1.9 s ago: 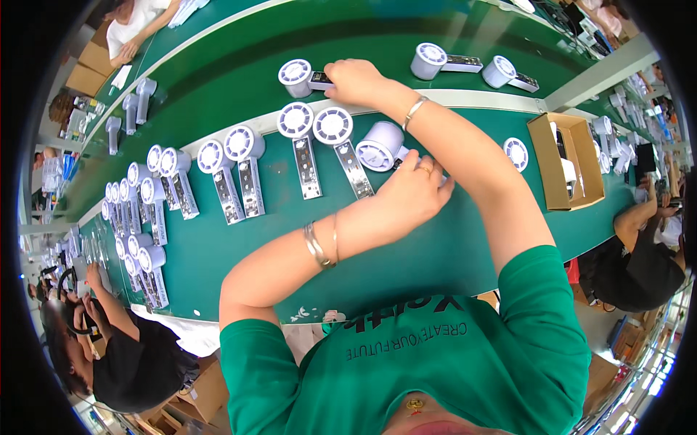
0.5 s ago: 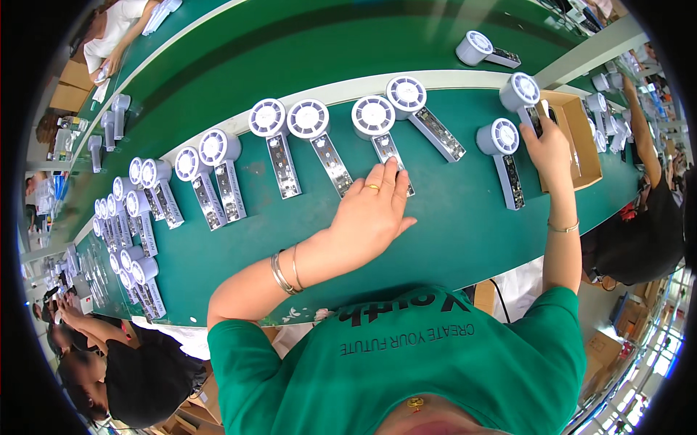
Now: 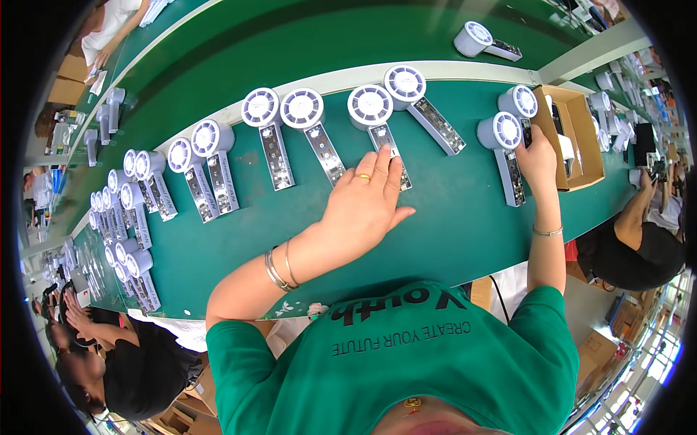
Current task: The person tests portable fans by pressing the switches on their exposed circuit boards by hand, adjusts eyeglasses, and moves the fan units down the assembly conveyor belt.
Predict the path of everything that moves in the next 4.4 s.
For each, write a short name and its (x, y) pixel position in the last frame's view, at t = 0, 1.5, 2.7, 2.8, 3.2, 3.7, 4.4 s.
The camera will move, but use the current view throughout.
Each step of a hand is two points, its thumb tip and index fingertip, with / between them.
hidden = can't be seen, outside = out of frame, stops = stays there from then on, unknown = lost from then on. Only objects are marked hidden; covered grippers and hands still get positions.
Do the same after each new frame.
lavender handheld fan: (267, 127) (267, 127) (352, 189) (360, 188) (371, 254) (573, 322) hidden
lavender handheld fan: (376, 123) (362, 111) stops
lavender handheld fan: (216, 156) (216, 156) (238, 243) (239, 249) (275, 296) (230, 337) outside
left hand: (402, 211)/(395, 164) (336, 189)/(329, 170) (249, 280)/(238, 251) (251, 288)/(238, 259) (275, 322)/(270, 295) (234, 357)/(213, 331) outside
right hand: (515, 136)/(527, 137) (396, 156)/(398, 139) (385, 230)/(374, 191) (394, 233)/(382, 191) (417, 275)/(403, 240) (483, 328)/(493, 262) unknown

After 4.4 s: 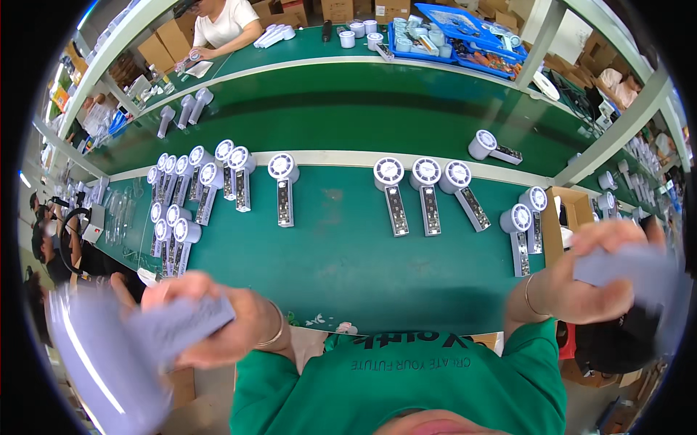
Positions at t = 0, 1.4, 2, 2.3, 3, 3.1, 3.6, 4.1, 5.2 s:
lavender handheld fan: (645, 285) (426, 68) (377, 60) (368, 72) (370, 66) (373, 58) (359, 51) stops
lavender handheld fan: (125, 343) (258, 186) (220, 195) (225, 193) (227, 195) (227, 196) (232, 197) (241, 201) (452, 283)
left hand: (172, 373)/(132, 336) (266, 216)/(254, 199) (228, 217)/(218, 205) (233, 216)/(224, 203) (235, 218)/(224, 206) (235, 218)/(224, 206) (240, 217)/(228, 205) (250, 222)/(242, 211) (395, 201)/(366, 164)
right hand: (636, 317)/(651, 252) (438, 82)/(433, 94) (378, 67)/(384, 76) (374, 82)/(380, 84) (380, 83)/(385, 85) (379, 75)/(385, 76) (364, 74)/(370, 61) (354, 83)/(359, 72) (477, 311)/(477, 288)

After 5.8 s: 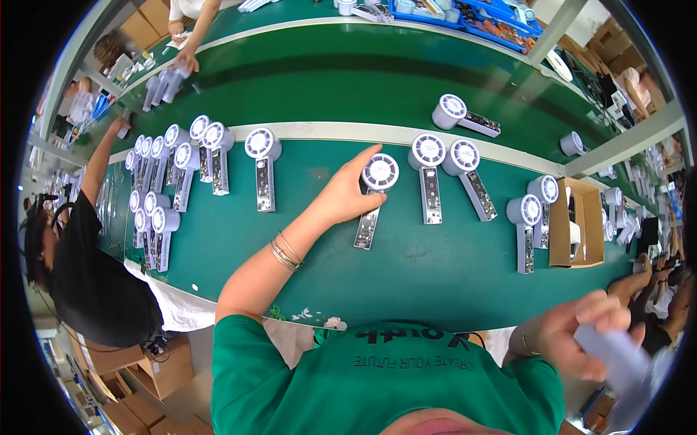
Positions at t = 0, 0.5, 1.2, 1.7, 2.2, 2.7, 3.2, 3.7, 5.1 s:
lavender handheld fan: (376, 188) (367, 192) (367, 192) (370, 192) (369, 194) (369, 194) (359, 181) (641, 335) (360, 44)
lavender handheld fan: (629, 370) (469, 280) (639, 295) (456, 73) (453, 42) (459, 67) stops
lavender handheld fan: (262, 159) (262, 159) (262, 159) (262, 159) (262, 159) (258, 169) (295, 220) (122, 377) (241, 170)
left hand: (379, 197)/(372, 149) (377, 203)/(367, 155) (376, 200)/(366, 155) (378, 202)/(367, 157) (267, 178)/(250, 159) (267, 180)/(259, 183) (295, 241)/(296, 227) (163, 383)/(122, 351) (242, 186)/(236, 176)
right hand: (585, 346)/(606, 305) (484, 310)/(487, 279) (597, 325)/(630, 280) (482, 102)/(461, 120) (461, 50)/(459, 68) (405, 154)/(428, 162) (358, 213)/(375, 196) (638, 361)/(655, 332) (370, 50)/(369, 59)

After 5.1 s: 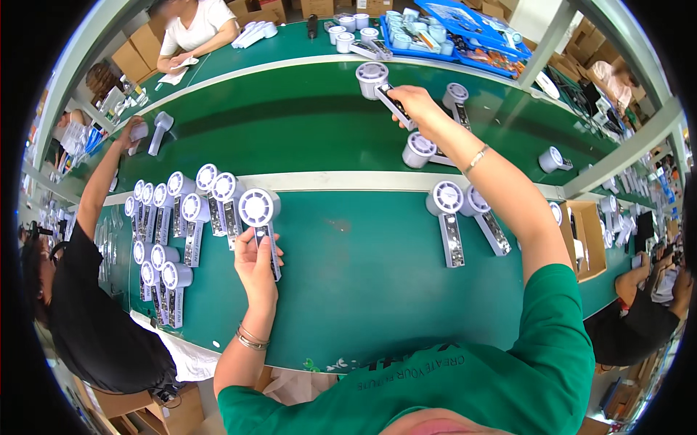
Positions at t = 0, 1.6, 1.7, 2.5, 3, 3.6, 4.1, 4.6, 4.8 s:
lavender handheld fan: (379, 87) (329, 51) (319, 55) (330, 55) (330, 55) (336, 61) (306, 62) stops
lavender handheld fan: (425, 152) (425, 152) (425, 152) (425, 152) (425, 152) (425, 152) (408, 158) (372, 72) (362, 71)
lavender handheld fan: (261, 221) hidden hidden (264, 231) stops
right hand: (386, 92)/(385, 101) (351, 61)/(355, 61) (340, 68)/(344, 65) (375, 77)/(373, 68) (370, 62)/(377, 57) (352, 74)/(353, 62) (424, 162)/(426, 145) (381, 87)/(388, 82) (368, 86)/(377, 81)

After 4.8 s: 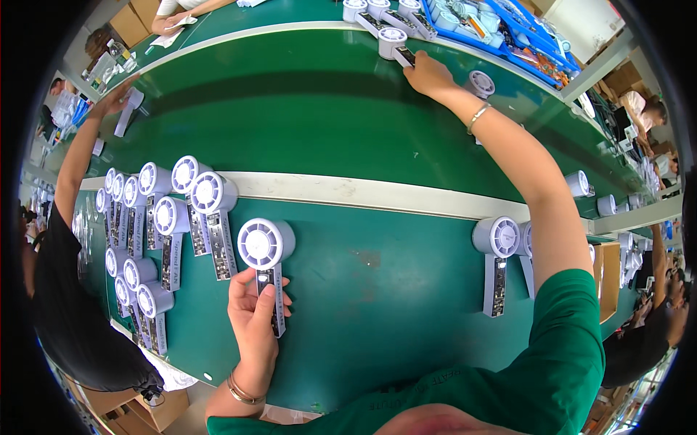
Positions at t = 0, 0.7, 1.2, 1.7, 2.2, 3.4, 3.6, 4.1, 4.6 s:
lavender handheld fan: (497, 254) (497, 254) (497, 254) (497, 254) (497, 254) (497, 254) (497, 254) (510, 242) (640, 330)
lavender handheld fan: (396, 47) (393, 30) (416, 32) (415, 28) (361, 272) (382, 280) stops
lavender handheld fan: (479, 89) (479, 89) (479, 89) (479, 89) (479, 89) (478, 361) stops
lavender handheld fan: (267, 260) (269, 261) (270, 261) (269, 260) (256, 256) (253, 242) (269, 270) (284, 306) outside
left hand: (269, 286)/(259, 266) (272, 287)/(261, 267) (274, 287)/(261, 268) (273, 286)/(262, 268) (267, 285)/(252, 266) (263, 269)/(251, 252) (277, 299)/(264, 279) (297, 342)/(277, 314) outside
right hand: (409, 67)/(419, 63) (395, 49)/(410, 46) (412, 52)/(428, 49) (413, 49)/(427, 46) (416, 302)/(424, 278) (486, 372)/(499, 359) (498, 295)/(516, 284) (508, 291)/(508, 272) (594, 352)/(609, 322)

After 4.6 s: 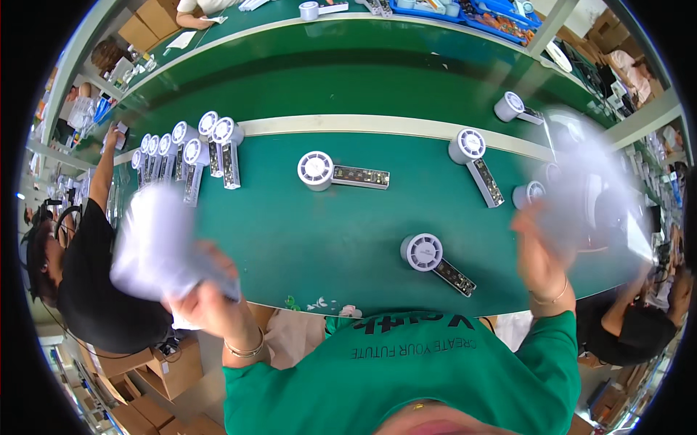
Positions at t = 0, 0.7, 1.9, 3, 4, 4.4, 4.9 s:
lavender handheld fan: (583, 185) (453, 197) (622, 312) (612, 218) (405, 21) (401, 23) (417, 45)
lavender handheld fan: (166, 250) (256, 235) (177, 260) (170, 267) (289, 46) (298, 51) (308, 53)
left hand: (214, 274)/(184, 248) (257, 265)/(244, 243) (206, 301)/(185, 281) (219, 216)/(198, 205) (284, 64)/(285, 55) (307, 63)/(296, 58) (311, 59)/(304, 59)
right hand: (529, 214)/(543, 187) (473, 232)/(472, 204) (542, 268)/(566, 229) (507, 150)/(516, 136) (415, 45)/(414, 44) (404, 42)/(415, 42) (418, 59)/(424, 57)

